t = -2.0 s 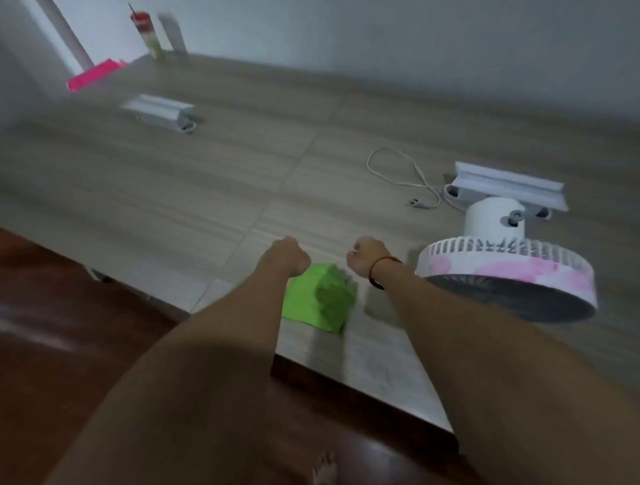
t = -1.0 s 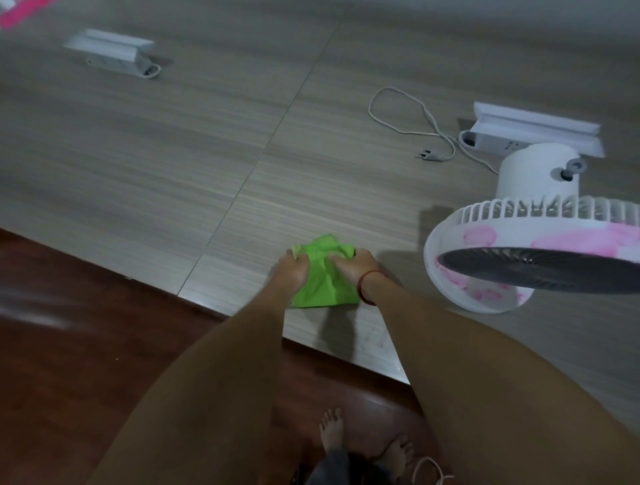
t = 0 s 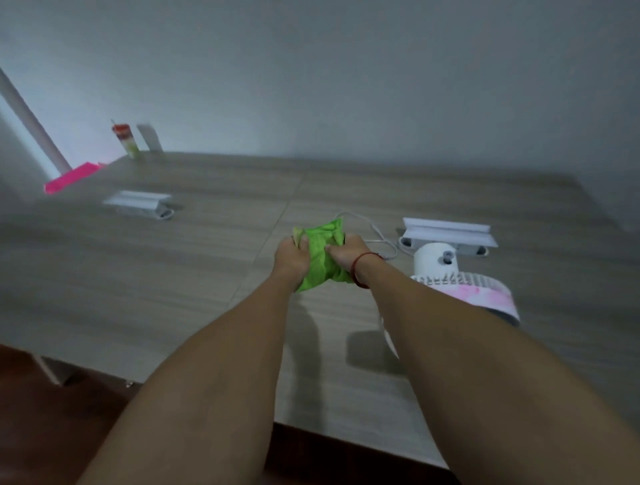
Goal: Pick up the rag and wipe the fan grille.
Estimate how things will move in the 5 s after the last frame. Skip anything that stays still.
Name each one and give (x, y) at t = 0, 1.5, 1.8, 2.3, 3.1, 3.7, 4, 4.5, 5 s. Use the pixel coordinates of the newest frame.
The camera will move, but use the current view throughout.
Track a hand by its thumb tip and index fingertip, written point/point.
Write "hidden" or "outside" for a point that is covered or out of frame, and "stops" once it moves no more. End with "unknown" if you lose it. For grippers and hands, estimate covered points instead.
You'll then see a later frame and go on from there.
green cleaning rag: (320, 254) (485, 268) (488, 276) (484, 255) (486, 250) (492, 250) (488, 273) (484, 257) (486, 259)
white desk fan: (455, 290) (440, 288) (440, 274) (437, 275) (440, 272) (441, 273) (440, 274) (439, 269) (441, 265)
left hand: (304, 237)/(305, 250) (439, 242)/(426, 256) (435, 234)/(422, 248) (435, 240)/(422, 235) (439, 238)/(423, 232) (439, 240)/(424, 229) (436, 242)/(417, 231) (437, 240)/(424, 231) (437, 234)/(423, 224)
right hand: (328, 250)/(326, 249) (483, 256)/(480, 245) (506, 259)/(483, 266) (480, 243)/(468, 240) (486, 241)/(472, 241) (489, 247)/(474, 238) (488, 267)/(484, 257) (485, 237)/(468, 242) (497, 236)/(475, 245)

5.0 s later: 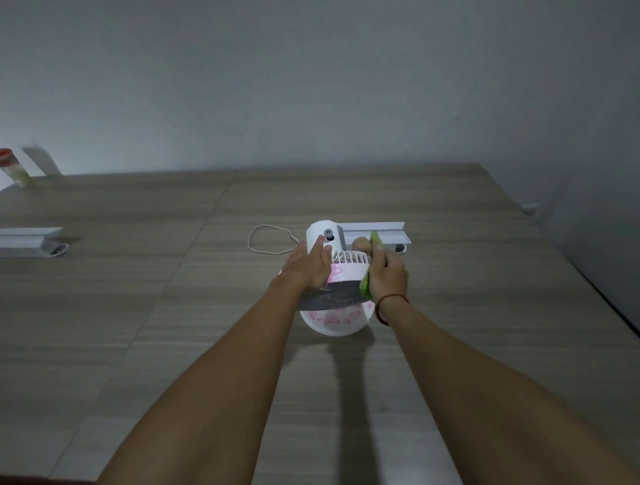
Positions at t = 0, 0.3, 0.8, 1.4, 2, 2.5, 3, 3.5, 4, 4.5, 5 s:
green cleaning rag: (369, 270) (357, 270) (371, 272) (337, 249) (346, 266) (320, 251) (334, 262) (316, 256) (301, 248) (292, 250) (279, 262)
white desk fan: (337, 278) (338, 284) (341, 296) (341, 296) (339, 289) (335, 280) (337, 282) (338, 277) (336, 274) (329, 273) (326, 273)
left hand: (326, 247)/(317, 236) (326, 250)/(315, 245) (351, 248)/(342, 263) (325, 224)/(323, 230) (346, 255)/(334, 238) (308, 250)/(299, 236) (340, 260)/(336, 242) (314, 262)/(304, 246) (294, 255)/(287, 246) (288, 254)/(287, 257) (277, 256)/(291, 267)
right hand: (381, 243)/(366, 253) (374, 246)/(366, 242) (390, 249)/(384, 267) (343, 230)/(340, 233) (369, 253)/(357, 255) (367, 269)/(358, 268) (373, 271)/(363, 264) (380, 271)/(371, 262) (374, 268)/(372, 266) (336, 235)/(337, 245) (337, 239)/(342, 251)

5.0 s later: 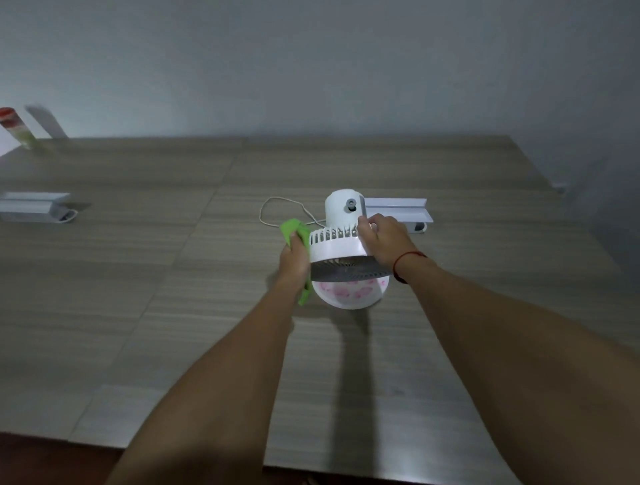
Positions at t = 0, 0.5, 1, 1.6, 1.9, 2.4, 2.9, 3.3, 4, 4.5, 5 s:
green cleaning rag: (295, 238) (328, 228) (309, 217) (312, 274) (308, 220) (376, 234) (378, 230) (392, 255) (378, 254) (389, 243) (387, 234)
white desk fan: (346, 252) (352, 254) (346, 245) (350, 240) (354, 240) (357, 246) (356, 238) (361, 236) (360, 238) (366, 231) (365, 230)
left hand: (294, 232)/(307, 244) (329, 232)/(312, 216) (303, 217)/(319, 225) (303, 239)/(319, 251) (308, 223)/(316, 227) (349, 192)/(347, 189) (333, 214)/(332, 207) (332, 214)/(328, 204) (330, 217)/(326, 208) (368, 236)/(341, 202) (365, 228)/(341, 208)
right hand: (360, 217)/(364, 229) (358, 214)/(363, 225) (367, 212)/(368, 233) (374, 209)/(373, 227) (375, 204)/(372, 227) (375, 205)/(377, 216) (369, 216)/(386, 202) (411, 217)/(401, 223) (395, 225)/(397, 214) (401, 205)/(396, 196) (392, 192)/(384, 185)

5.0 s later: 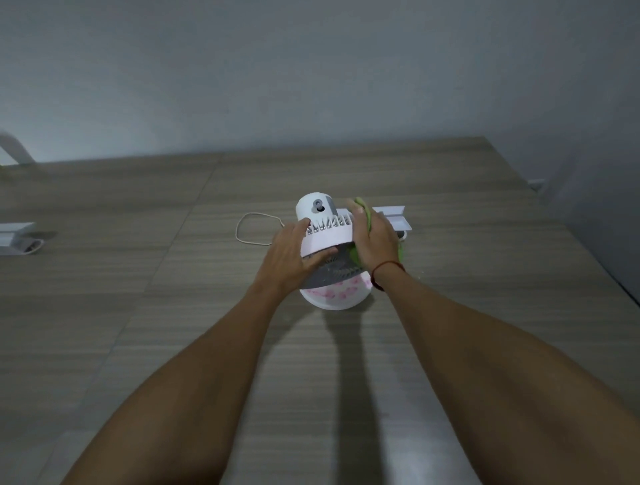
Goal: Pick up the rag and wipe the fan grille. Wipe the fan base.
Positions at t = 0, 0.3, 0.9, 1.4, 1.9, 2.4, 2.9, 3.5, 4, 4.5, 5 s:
green cleaning rag: (359, 250) (373, 277) (356, 256) (350, 240) (325, 242) (324, 237) (321, 239) (308, 240) (320, 293) (332, 321) (336, 322)
white desk fan: (332, 250) (333, 250) (329, 250) (320, 265) (320, 265) (325, 257) (335, 251) (325, 247) stops
left hand: (334, 247)/(309, 226) (332, 256)/(311, 229) (332, 253)/(310, 223) (324, 240)/(320, 252) (280, 234)/(263, 232) (303, 232)/(287, 213) (302, 239)/(296, 215) (297, 243)/(289, 257) (301, 296)/(318, 297) (315, 337)/(315, 338) (326, 387)/(323, 366)
right hand: (359, 207)/(352, 200) (383, 225)/(373, 230) (363, 206)/(350, 207) (357, 237)/(380, 205) (361, 223)/(356, 219) (363, 234)/(359, 230) (374, 231)/(368, 227) (318, 241)/(330, 241) (327, 286)/(315, 291) (338, 334)/(350, 319) (346, 389)/(347, 380)

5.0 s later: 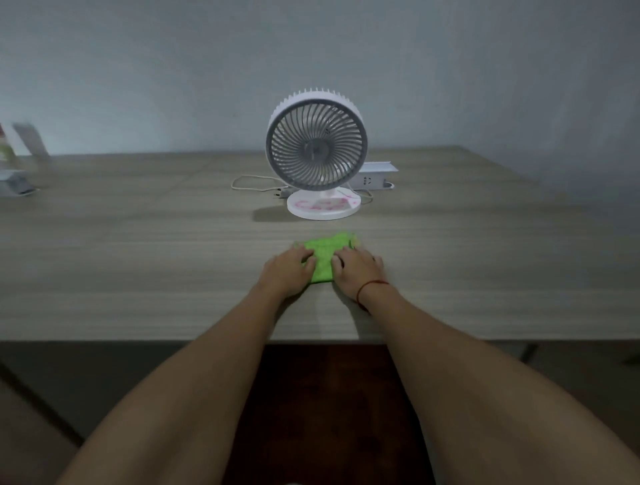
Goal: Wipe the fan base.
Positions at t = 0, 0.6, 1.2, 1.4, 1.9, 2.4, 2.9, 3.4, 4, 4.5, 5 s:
green cleaning rag: (326, 256) (328, 277) (343, 284) (343, 284) (343, 284) (343, 284) (343, 284) (345, 282) (357, 268) (347, 260) (350, 244)
white desk fan: (318, 152) (318, 152) (317, 147) (318, 147) (321, 149) (327, 163) (331, 180) stops
left hand: (314, 258)/(311, 250) (300, 229)/(287, 233) (292, 200)/(283, 197) (293, 203)/(287, 195) (296, 207)/(289, 200) (295, 234)/(286, 224) (290, 258)/(280, 247) (332, 293)/(306, 305) (334, 268)/(312, 247) (326, 265)/(284, 237) (327, 266)/(293, 238)
right hand: (335, 254)/(336, 259) (341, 228)/(346, 233) (348, 202)/(360, 202) (348, 204)/(359, 204) (349, 207)/(361, 202) (357, 230)/(373, 224) (368, 251)/(391, 248) (344, 291)/(373, 276) (371, 264)/(364, 265) (348, 271)/(354, 246) (355, 231)/(358, 239)

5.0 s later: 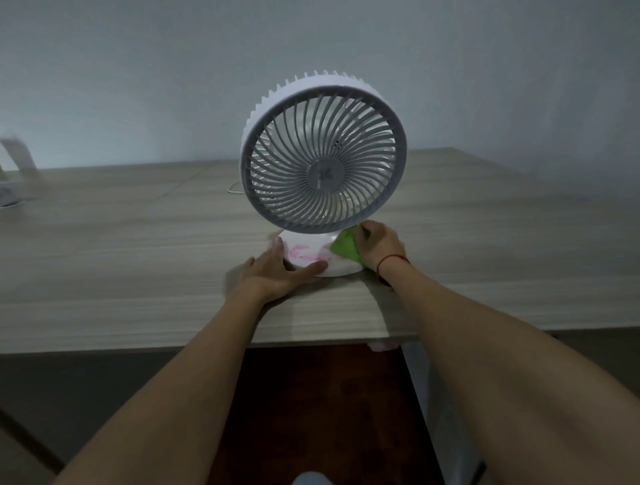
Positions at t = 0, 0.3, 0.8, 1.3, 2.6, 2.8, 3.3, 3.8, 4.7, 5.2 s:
green cleaning rag: (348, 246) (339, 255) (342, 242) (361, 248) (365, 248) (349, 240) (340, 260) (354, 256) (330, 255) (323, 251)
left hand: (326, 262)/(289, 236) (326, 263)/(283, 239) (323, 263)/(286, 236) (324, 264)/(283, 237) (323, 262)/(281, 237) (323, 262)/(281, 237) (304, 252)/(281, 242) (340, 268)/(322, 260) (314, 251)/(288, 244) (348, 250)/(343, 253)
right hand: (354, 226)/(356, 235) (331, 250)/(336, 245) (340, 232)/(344, 237) (357, 242)/(360, 236) (361, 242)/(359, 240) (349, 239)/(350, 238) (349, 246)/(338, 236) (358, 251)/(369, 262) (364, 239)/(351, 249) (374, 255)/(361, 240)

